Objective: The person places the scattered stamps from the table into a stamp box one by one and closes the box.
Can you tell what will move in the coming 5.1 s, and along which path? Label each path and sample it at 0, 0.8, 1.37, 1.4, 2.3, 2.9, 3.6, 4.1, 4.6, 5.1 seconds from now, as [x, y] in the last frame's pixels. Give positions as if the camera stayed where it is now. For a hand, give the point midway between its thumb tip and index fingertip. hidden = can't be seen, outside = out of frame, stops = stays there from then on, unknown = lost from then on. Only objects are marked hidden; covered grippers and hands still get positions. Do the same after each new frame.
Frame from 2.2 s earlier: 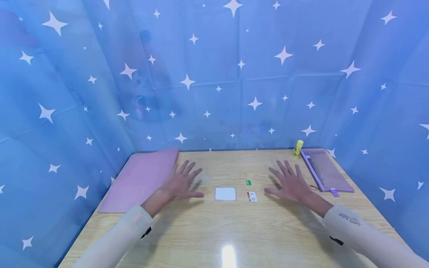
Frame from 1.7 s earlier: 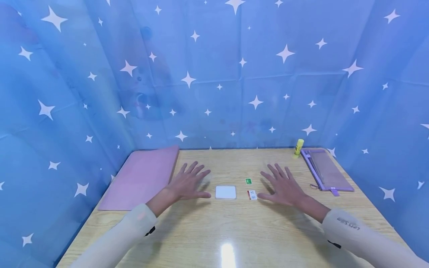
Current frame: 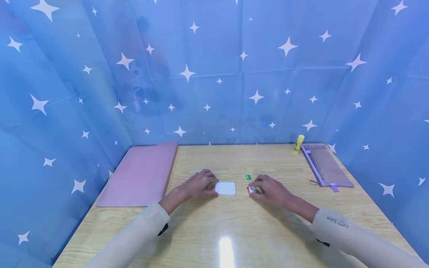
white and red stamp: [251, 190] [249, 189] [250, 189] [250, 189] [248, 189] [248, 190] [247, 187] [240, 183] [231, 183] [224, 184]
right hand: [255, 191] [255, 189] [255, 190] [255, 190] [254, 189] [253, 190] [253, 185] [245, 181] [235, 181] [229, 182]

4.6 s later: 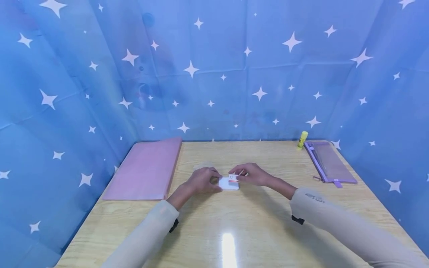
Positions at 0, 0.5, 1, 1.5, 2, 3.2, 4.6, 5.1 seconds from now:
white and red stamp: [234, 179] [227, 180] [225, 181] stops
right hand: [238, 176] [232, 178] [230, 179] [230, 183] [230, 183] [240, 175] [257, 174] [255, 177]

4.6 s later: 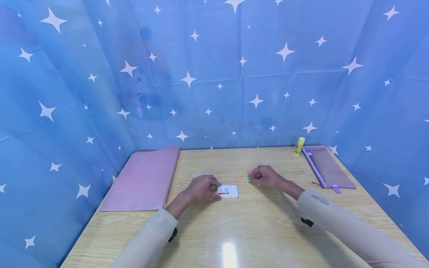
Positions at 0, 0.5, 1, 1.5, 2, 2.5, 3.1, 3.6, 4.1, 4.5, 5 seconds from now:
small green stamp: [249, 180] [248, 182] [249, 183] [248, 183] [248, 183] [249, 182] [248, 182] [245, 183] [241, 184] [238, 186] [235, 188]
right hand: [255, 180] [254, 183] [254, 184] [254, 185] [254, 185] [253, 184] [254, 181] [252, 180] [247, 182] [243, 185] [240, 188]

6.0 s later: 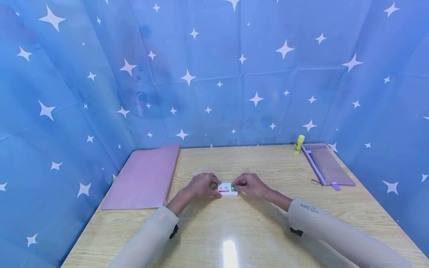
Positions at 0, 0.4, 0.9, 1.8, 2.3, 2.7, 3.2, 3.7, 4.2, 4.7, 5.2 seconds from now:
clear plastic box lid: [203, 174] [203, 174] [203, 174] [203, 174] [203, 174] [203, 174] [203, 174] [202, 174] [202, 175] [204, 177] [216, 175]
left hand: [227, 190] [227, 190] [227, 190] [227, 191] [220, 183] [210, 177] [203, 176] [202, 177] [204, 180] [205, 180] [215, 178]
right hand: [239, 187] [239, 187] [239, 188] [239, 182] [233, 177] [226, 174] [218, 172] [215, 173] [213, 176] [215, 177] [226, 176]

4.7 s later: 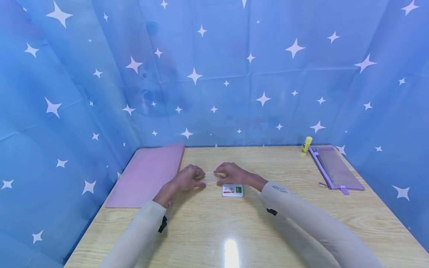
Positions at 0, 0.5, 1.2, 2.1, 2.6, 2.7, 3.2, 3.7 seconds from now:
clear plastic box lid: [210, 178] [222, 176] [233, 183] [233, 189] stops
left hand: [210, 180] [220, 178] [232, 185] [232, 191] stops
right hand: [221, 178] [232, 177] [244, 185] [245, 191] stops

